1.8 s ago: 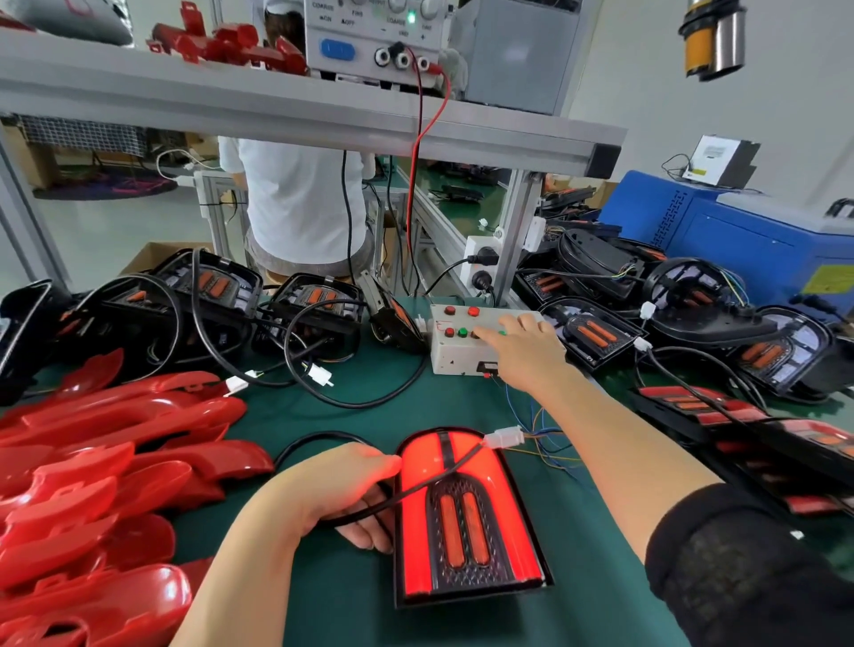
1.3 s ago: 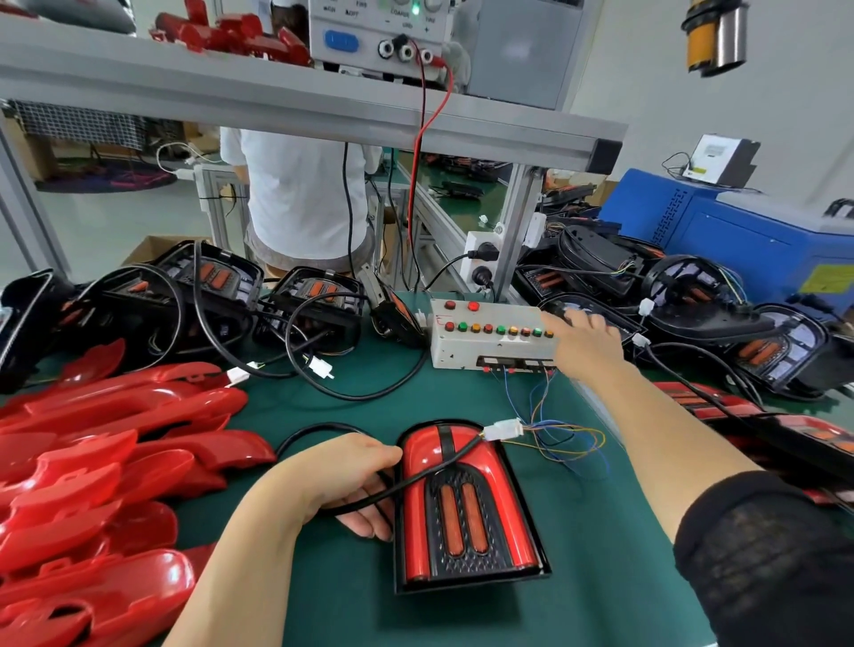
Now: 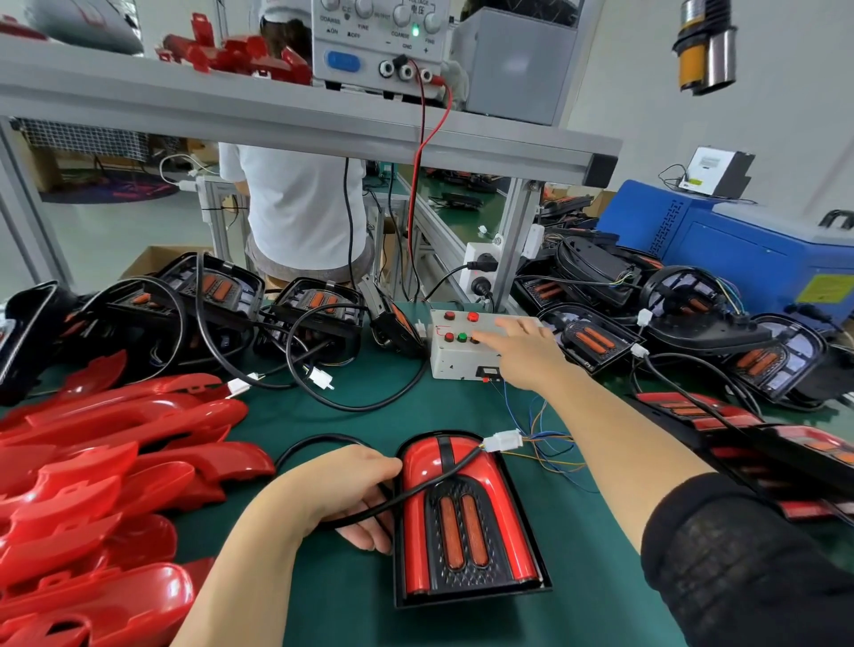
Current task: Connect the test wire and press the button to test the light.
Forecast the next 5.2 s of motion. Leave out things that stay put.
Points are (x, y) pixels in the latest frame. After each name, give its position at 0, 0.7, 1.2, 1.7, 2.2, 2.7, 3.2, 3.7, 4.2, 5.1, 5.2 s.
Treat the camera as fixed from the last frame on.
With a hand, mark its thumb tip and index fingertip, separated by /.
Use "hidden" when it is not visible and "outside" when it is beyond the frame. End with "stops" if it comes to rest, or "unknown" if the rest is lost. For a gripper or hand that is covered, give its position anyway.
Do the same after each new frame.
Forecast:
red and black tail light with cable: (462, 518) (462, 520) (462, 520) (463, 519) (462, 523) (465, 525) (461, 521) (470, 543) (463, 515) (510, 520) (521, 528)
colored test wires with white connector: (544, 443) (544, 443) (544, 443) (544, 443) (532, 436) (522, 419) (548, 420) (552, 439) stops
left hand: (398, 467)/(401, 498) (398, 466)/(403, 502) (396, 468)/(403, 503) (399, 464)/(401, 497) (470, 426)/(459, 430) (493, 435)/(480, 437) (427, 378)/(435, 363) (541, 476)/(522, 469) (347, 452)/(349, 419) (515, 428)/(532, 399) (527, 451)/(543, 420)
right hand: (517, 354)/(471, 326) (507, 352)/(456, 321) (499, 356)/(444, 328) (489, 340)/(479, 344) (507, 442)/(507, 445) (495, 436)/(489, 450) (547, 428)/(558, 402) (530, 442)/(484, 462) (516, 470)/(500, 472) (531, 467)/(514, 469) (532, 466)/(510, 469)

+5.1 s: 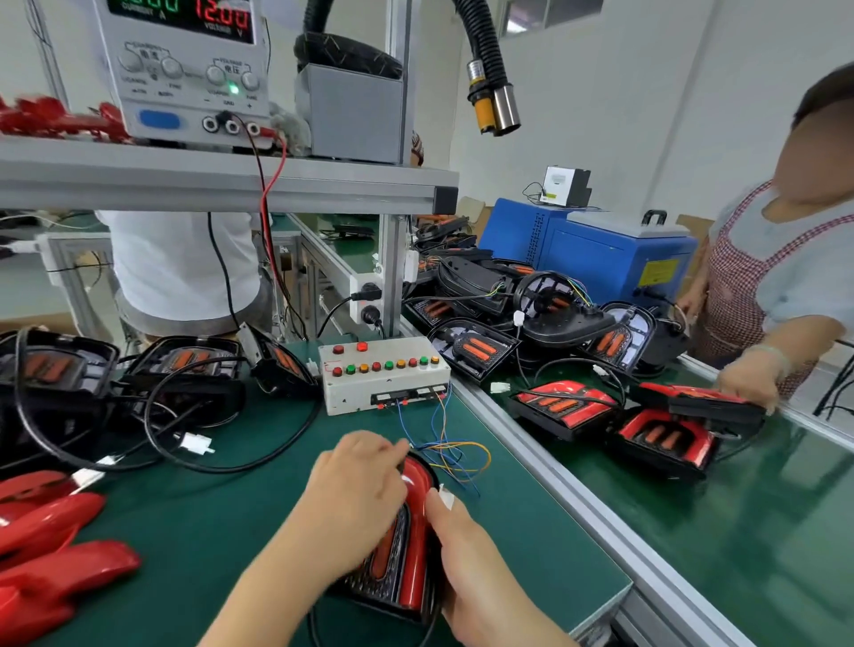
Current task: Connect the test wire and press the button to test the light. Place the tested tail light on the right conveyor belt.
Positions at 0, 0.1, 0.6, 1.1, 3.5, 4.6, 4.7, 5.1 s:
red and black tail light with cable: (395, 544) (406, 549) (370, 544) (332, 502) (595, 448) hidden hidden hidden
black tail light base with cable: (280, 363) (280, 363) (280, 363) (280, 363) (280, 363) (259, 381) (251, 379) (290, 484)
left hand: (394, 452)/(409, 420) (409, 471)/(423, 437) (363, 473)/(397, 462) (301, 506)/(298, 483) (178, 409)/(170, 402) (195, 452)/(177, 453) (182, 443)/(186, 449) (246, 484)/(175, 480)
right hand: (418, 485)/(406, 490) (418, 484)/(402, 492) (360, 513)/(372, 491) (355, 496)/(366, 475) (468, 368)/(458, 359) (258, 374)/(260, 369) (253, 384)/(253, 377) (267, 586)/(266, 575)

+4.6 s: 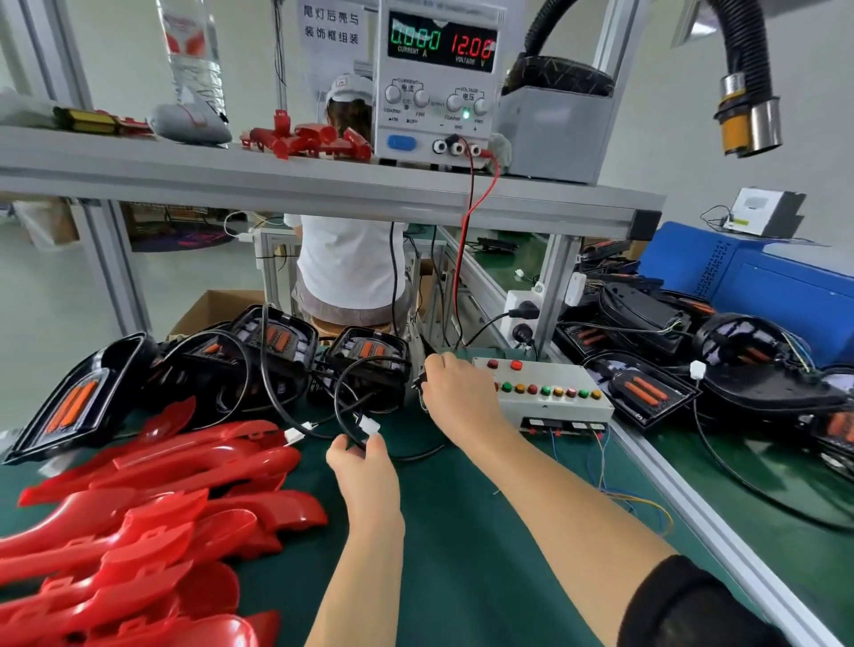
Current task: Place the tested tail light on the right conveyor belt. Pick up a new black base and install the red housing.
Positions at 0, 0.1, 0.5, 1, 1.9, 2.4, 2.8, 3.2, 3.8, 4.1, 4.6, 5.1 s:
black tail light base with cable: (422, 380) (418, 378) (449, 490) (451, 546) (448, 562) (465, 557) (488, 568) (492, 568) (493, 569) (493, 570) (495, 575) (478, 570)
curved red plastic housing piece: (260, 511) (260, 511) (260, 511) (260, 511) (301, 484) (469, 434) (480, 488) (477, 489) (482, 490) (482, 478) (486, 499) (472, 504)
left hand: (374, 436)/(358, 432) (369, 426)/(371, 431) (424, 479)/(360, 457) (395, 526)/(354, 475) (302, 489)/(301, 456) (475, 440)/(458, 427) (488, 485)/(467, 467) (490, 490)/(477, 462) (493, 492)/(480, 462) (493, 480)/(480, 459) (497, 512)/(480, 485) (440, 484)/(455, 473)
right hand: (430, 375)/(432, 371) (429, 385)/(429, 378) (436, 585)/(437, 574) (484, 500)/(495, 486) (491, 507)/(479, 507) (519, 518)/(490, 507) (523, 504)/(493, 488) (523, 489)/(492, 478) (524, 485)/(497, 476) (520, 484)/(494, 476) (510, 482)/(495, 481) (512, 484)/(496, 476)

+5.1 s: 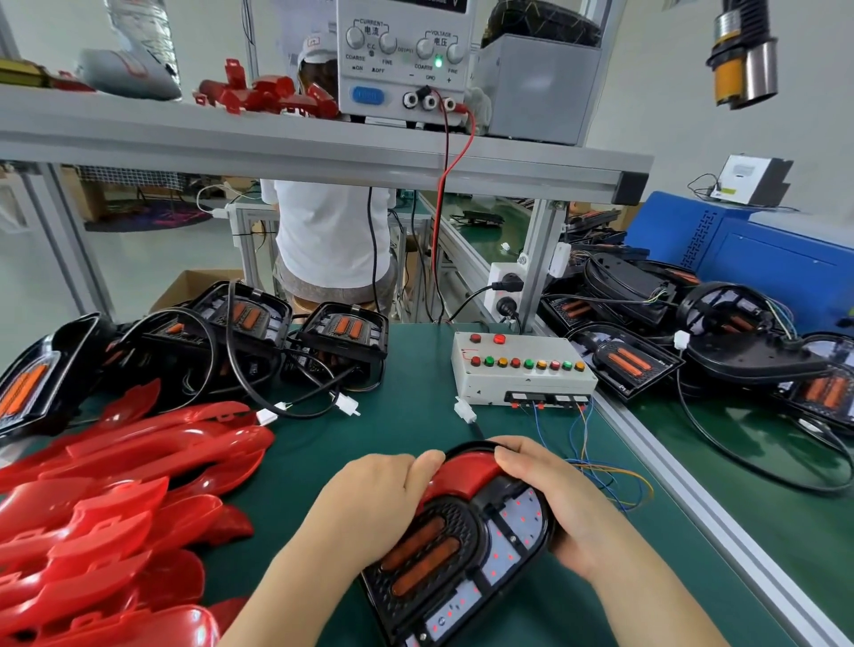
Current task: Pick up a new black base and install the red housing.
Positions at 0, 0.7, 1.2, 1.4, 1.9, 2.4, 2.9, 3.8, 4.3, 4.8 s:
black tail light base with cable: (456, 547) (462, 545) (461, 544) (462, 546) (454, 544) (458, 545) (464, 546) (429, 526) (429, 530) (427, 535)
curved red plastic housing piece: (451, 480) (463, 484) (472, 474) (473, 476) (454, 477) (459, 476) (457, 481) (433, 481) stops
curved red plastic housing piece: (40, 507) (40, 507) (40, 507) (40, 507) (40, 507) (40, 507) (40, 507) (74, 508) (144, 466) (290, 418)
left hand: (417, 462)/(433, 451) (456, 507)/(450, 479) (471, 468)/(476, 436) (467, 470)/(471, 439) (442, 438)/(438, 460) (420, 458)/(442, 411) (411, 462)/(436, 418) (157, 480)/(133, 471) (150, 444)/(146, 447) (297, 385)/(301, 397)
right hand: (491, 460)/(475, 452) (509, 449)/(484, 455) (521, 436)/(483, 450) (514, 443)/(482, 449) (493, 460)/(476, 446) (497, 460)/(479, 445) (504, 466)/(485, 451) (496, 486)/(470, 481) (495, 502)/(464, 499) (505, 500)/(466, 512)

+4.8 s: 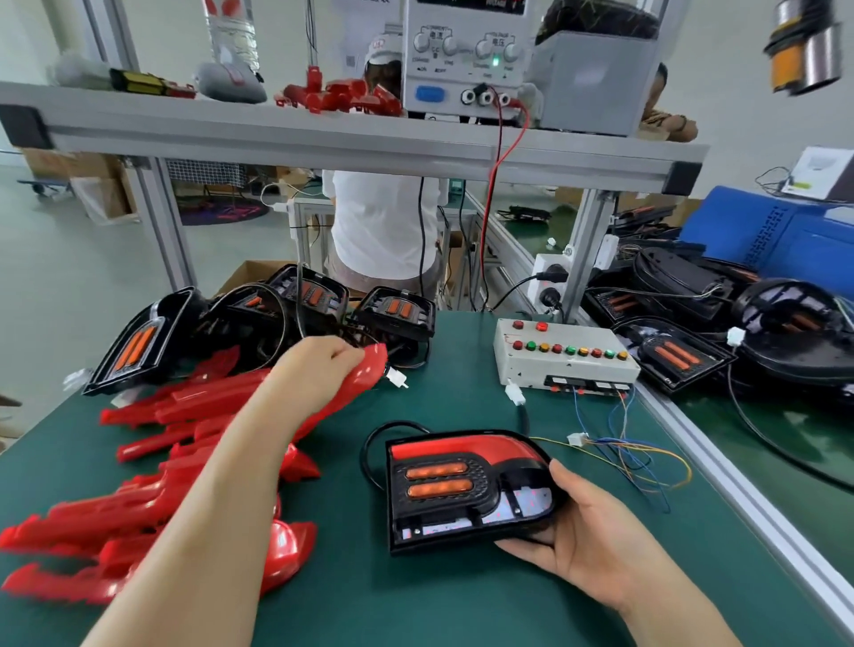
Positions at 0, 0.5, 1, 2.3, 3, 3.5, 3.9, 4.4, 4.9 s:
black tail light base with cable: (467, 490) (467, 493) (465, 501) (465, 493) (473, 473) (476, 468) (479, 471) (470, 482) (470, 480)
curved red plastic housing piece: (472, 447) (473, 448) (444, 450) (470, 450) (482, 431) (482, 431) (484, 433) (476, 445) (476, 444)
curved red plastic housing piece: (344, 387) (444, 411) (523, 512) (523, 510) (495, 498) (508, 493) (508, 482) (515, 502) (515, 504)
left hand: (357, 350)/(359, 363) (464, 377)/(466, 391) (542, 465)/(529, 472) (524, 515)/(510, 485) (456, 495)/(474, 459) (498, 510)/(477, 491) (501, 504)/(482, 488) (511, 531)/(497, 524) (509, 515)/(493, 505)
right hand: (541, 465)/(503, 473) (541, 466)/(497, 479) (548, 468)/(501, 476) (535, 478)/(514, 455) (556, 450)/(522, 435) (559, 453)/(521, 438) (560, 454)/(517, 446) (554, 462)/(506, 468) (543, 465)/(514, 453)

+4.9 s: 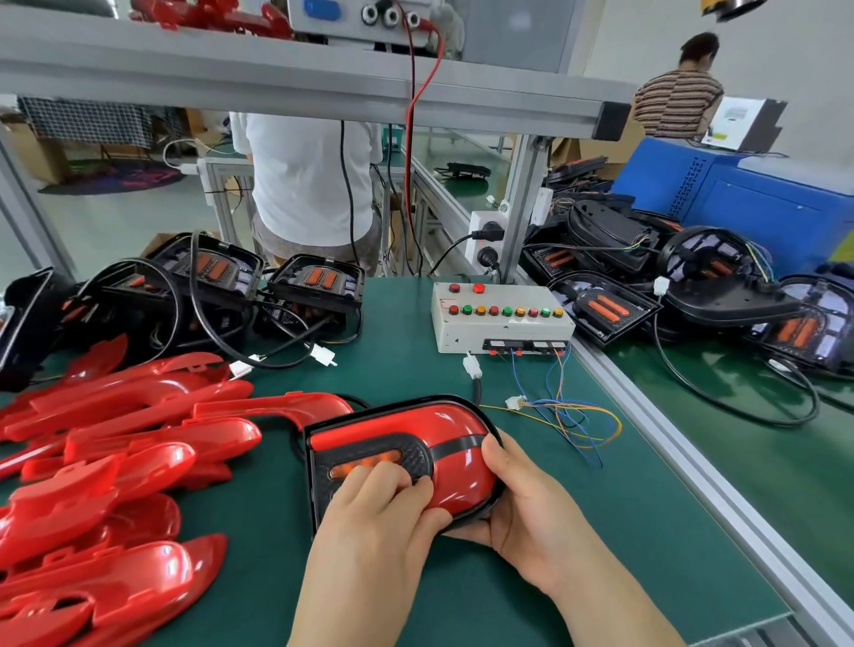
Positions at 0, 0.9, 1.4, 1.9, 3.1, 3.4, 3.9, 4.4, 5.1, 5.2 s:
black tail light base with cable: (400, 464) (415, 453) (417, 462) (410, 449) (428, 449) (451, 450) (453, 441) (469, 452) (453, 444) (449, 445)
curved red plastic housing piece: (407, 423) (415, 407) (408, 408) (390, 397) (404, 401) (422, 406) (426, 398) (446, 413) (430, 402) (424, 403)
curved red plastic housing piece: (447, 486) (439, 487) (457, 488) (455, 475) (472, 468) (495, 464) (496, 453) (506, 482) (492, 462) (489, 460)
left hand: (440, 499)/(426, 487) (392, 485)/(361, 455) (411, 520)/(388, 481) (436, 566)/(409, 455) (453, 542)/(416, 442) (470, 554)/(443, 446) (495, 529)/(460, 441) (508, 545)/(444, 443) (487, 527)/(441, 450) (483, 522)/(438, 457)
right hand: (477, 439)/(449, 427) (475, 452)/(460, 424) (488, 428)/(470, 403) (471, 441)/(459, 399) (437, 525)/(422, 471) (481, 507)/(452, 459) (479, 460)/(466, 429) (507, 350)/(499, 377) (538, 350)/(487, 369) (532, 359)/(489, 378)

